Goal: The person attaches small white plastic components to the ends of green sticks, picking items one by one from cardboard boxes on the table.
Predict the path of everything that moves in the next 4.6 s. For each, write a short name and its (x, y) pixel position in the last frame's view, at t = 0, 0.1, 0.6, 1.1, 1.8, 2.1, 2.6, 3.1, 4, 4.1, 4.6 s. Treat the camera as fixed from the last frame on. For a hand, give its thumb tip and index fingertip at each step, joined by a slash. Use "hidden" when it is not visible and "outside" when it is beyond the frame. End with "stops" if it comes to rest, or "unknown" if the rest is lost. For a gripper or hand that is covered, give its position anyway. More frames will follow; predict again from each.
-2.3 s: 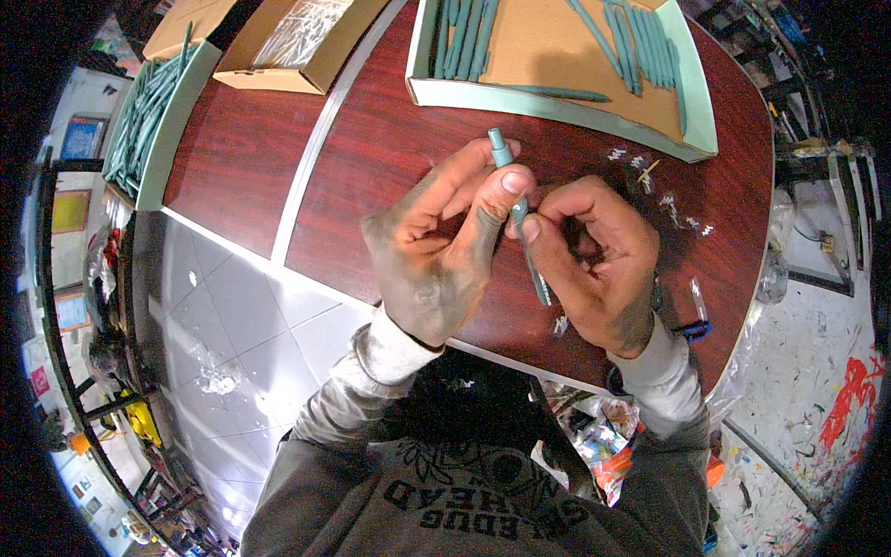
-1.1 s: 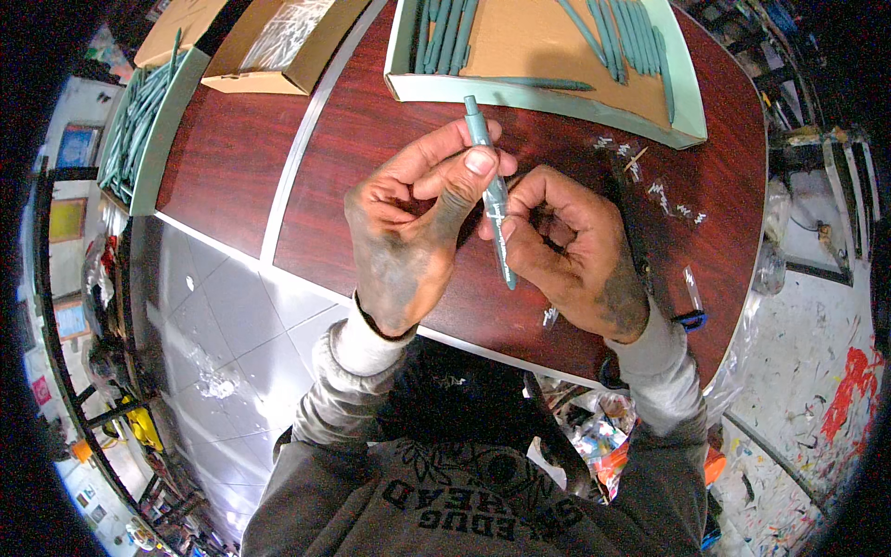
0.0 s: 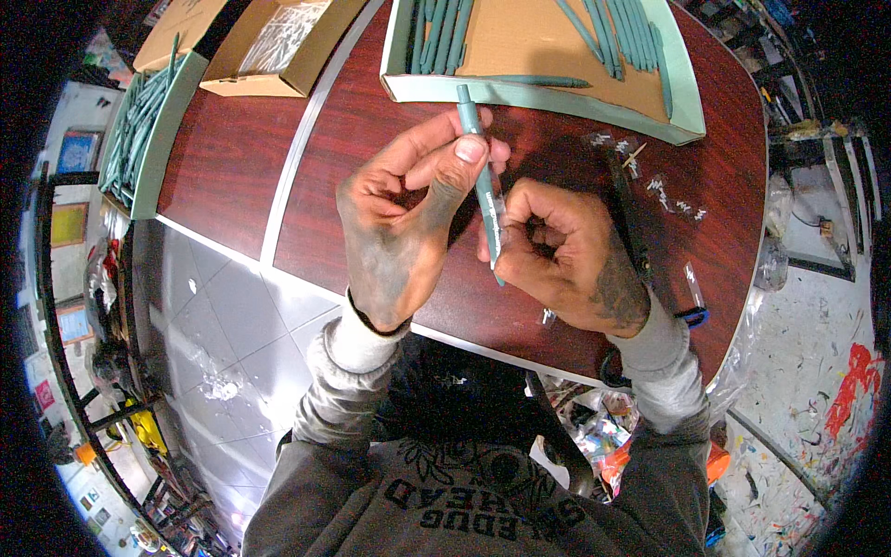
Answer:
green pen with white logo: (483, 182) (479, 186) (478, 178) (475, 178) (467, 162) (465, 160) (466, 157) (465, 146) (459, 137) stops
left hand: (470, 143)/(473, 119) (468, 148)/(471, 124) (483, 193)/(481, 171) (481, 187)/(477, 166) (470, 159)/(469, 142) (468, 161)/(467, 143) (465, 152)/(464, 135) (477, 173)/(488, 161) (474, 162)/(479, 149) (472, 164)/(478, 151) (471, 154)/(483, 145)
right hand: (495, 257)/(514, 249) (495, 260)/(514, 252) (492, 253)/(517, 251) (487, 239)/(506, 242) (490, 227)/(503, 242) (491, 230)/(502, 248) (494, 219)/(496, 240) (496, 219)/(503, 242) (496, 222)/(500, 219) (497, 220)/(495, 216) (495, 215)/(508, 231)

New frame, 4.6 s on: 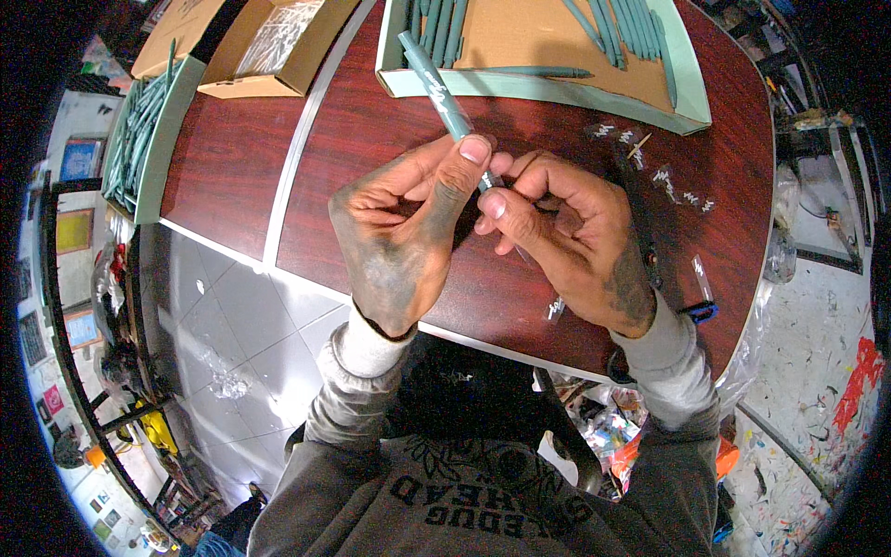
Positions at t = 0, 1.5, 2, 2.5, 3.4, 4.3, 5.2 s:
green pen with white logo: (457, 125) (460, 115) (457, 107) (458, 101) (454, 103) (462, 103) (454, 96)
left hand: (469, 147)/(481, 138) (474, 156)/(483, 137) (478, 154)/(480, 133) (472, 142)/(481, 124) (476, 153)/(476, 127) (484, 166)/(476, 128) (483, 161)/(475, 130)
right hand: (495, 209)/(509, 225) (495, 220)/(507, 236) (490, 227)/(507, 235) (489, 221)/(509, 232) (491, 223)/(518, 205) (506, 193)/(529, 137) (503, 198)/(507, 178)

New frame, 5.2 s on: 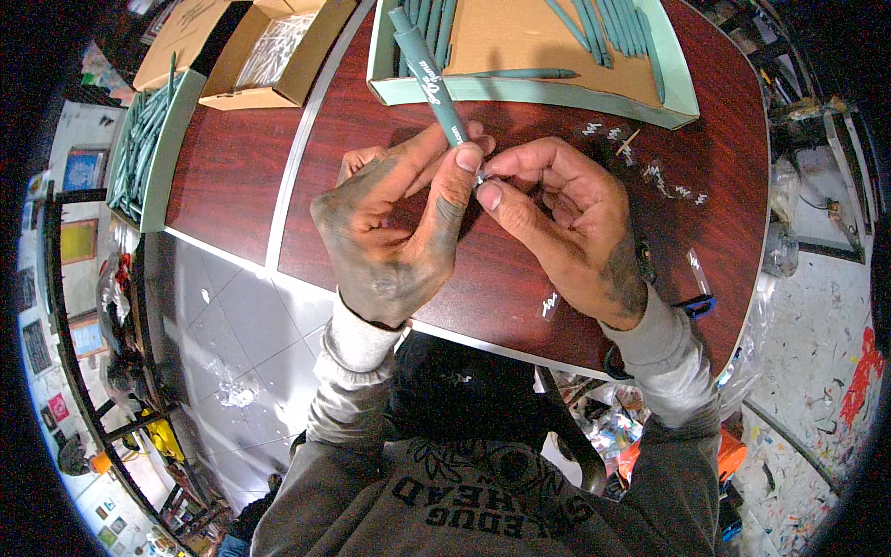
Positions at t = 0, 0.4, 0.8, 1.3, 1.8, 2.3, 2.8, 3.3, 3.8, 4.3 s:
green pen with white logo: (440, 103) (437, 103) (431, 105) (428, 94) (423, 96) (415, 96) (406, 94) (423, 91) (447, 93) (426, 100)
left hand: (470, 163)/(462, 134) (466, 156)/(459, 128) (455, 146)/(456, 122) (458, 144)/(453, 113) (449, 141)/(443, 115) (437, 138)/(436, 111) (427, 131)/(428, 107) (445, 137)/(447, 111) (495, 190)/(494, 146) (465, 204)/(477, 174)
right hand: (490, 198)/(494, 179) (492, 196)/(497, 192) (491, 195)/(499, 196) (486, 205)/(495, 197) (482, 207)/(496, 199) (482, 210)/(497, 204) (485, 221)/(494, 197) (485, 221)/(487, 213) (501, 211)/(497, 207) (522, 211)/(528, 186)

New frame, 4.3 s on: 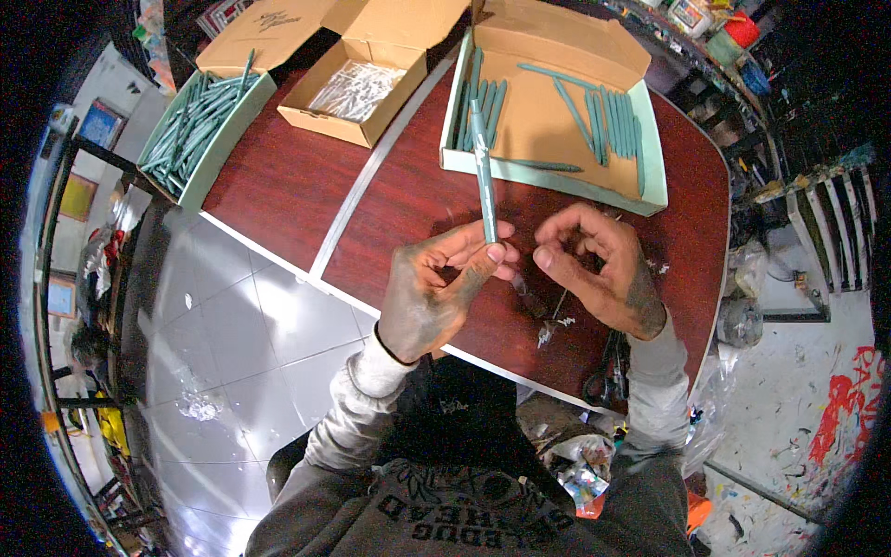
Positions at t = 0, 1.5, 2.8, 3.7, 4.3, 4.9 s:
green pen with white logo: (484, 174) (529, 521) (593, 413) (645, 374) (628, 429) (625, 505)
left hand: (501, 252)/(507, 234) (489, 552)/(510, 524) (458, 469)/(463, 410) (358, 331)/(396, 259) (373, 430)/(397, 381) (337, 515)/outside
right hand: (538, 262)/(542, 247) outside/(492, 526) (711, 440)/(720, 336) (712, 421)/(746, 367) (714, 435)/(757, 403) (712, 449)/(750, 412)

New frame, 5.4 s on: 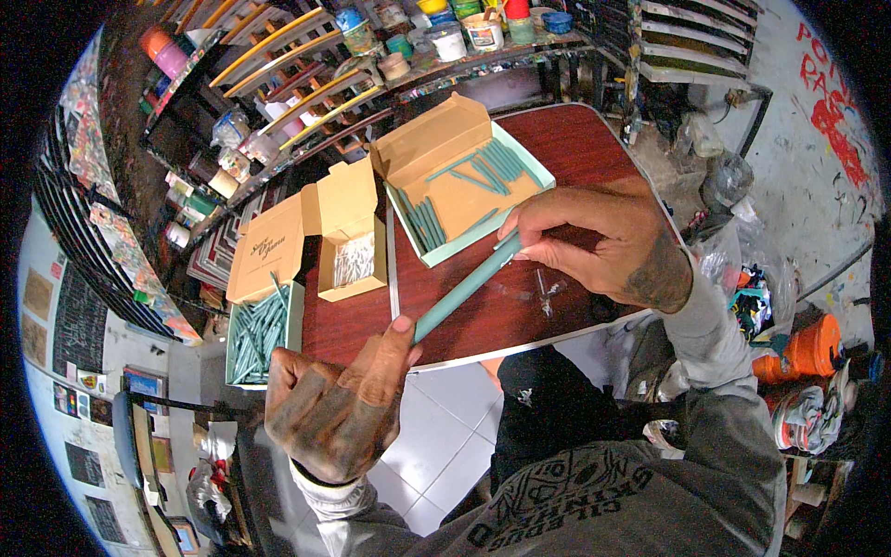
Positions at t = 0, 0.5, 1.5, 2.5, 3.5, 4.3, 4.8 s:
green pen with white logo: (465, 290) (465, 293) (455, 289) (433, 304) (469, 293) (452, 325) (442, 331)
left hand: (400, 355)/(393, 339) (410, 364)/(398, 343) (399, 377)/(382, 354) (395, 392)/(376, 378) (445, 380)/(425, 355) (470, 369)/(451, 355) (471, 373)/(450, 357)
right hand: (526, 255)/(524, 233) (529, 251)/(528, 239) (523, 254)/(516, 225) (500, 249)/(493, 227) (474, 249)/(448, 243) (464, 314)/(460, 307) (463, 326)/(451, 304)

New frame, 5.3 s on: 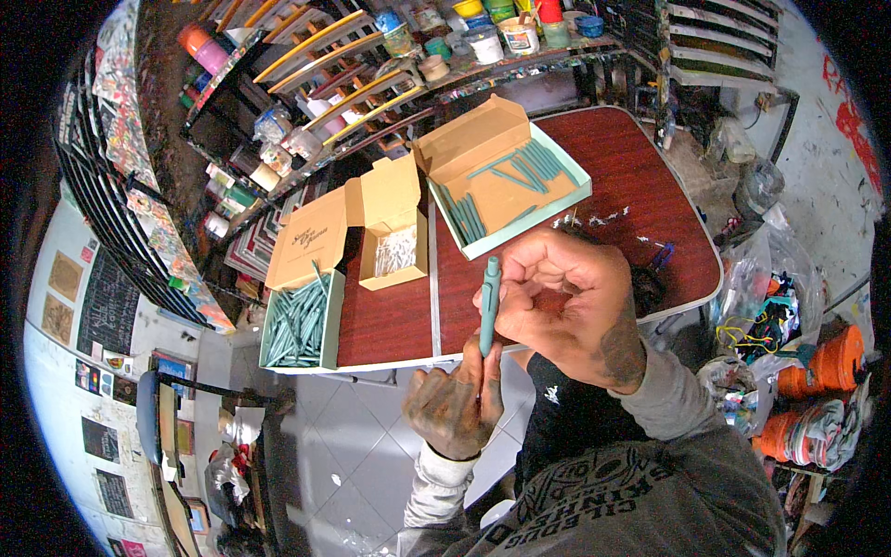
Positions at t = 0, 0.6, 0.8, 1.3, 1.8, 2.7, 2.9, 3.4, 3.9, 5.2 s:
green pen with white logo: (489, 309) (468, 313) (470, 318) (463, 311) (422, 298) (378, 298) (378, 295) (368, 293) (367, 288) hidden
clear tape strip: hidden hidden hidden hidden (434, 313) (432, 339) (434, 340) (434, 349) (439, 352) hidden
left hand: (491, 353)/(471, 336) (504, 379)/(511, 361) (500, 389)/(509, 375) (494, 381)/(506, 369) (452, 359)/(473, 353) (384, 328)/(396, 305) (380, 326)/(393, 303) (369, 324)/(384, 301) (368, 312)/(378, 293) (345, 288)/(341, 279)
right hand: (494, 314)/(503, 291) (495, 294)/(475, 268) (492, 298)/(474, 277) (477, 339)/(474, 277) (468, 346)/(456, 319) (479, 366)/(466, 350) (480, 369)/(467, 351) (479, 377)/(467, 360) (485, 388)/(470, 371) (766, 407)/(772, 405)

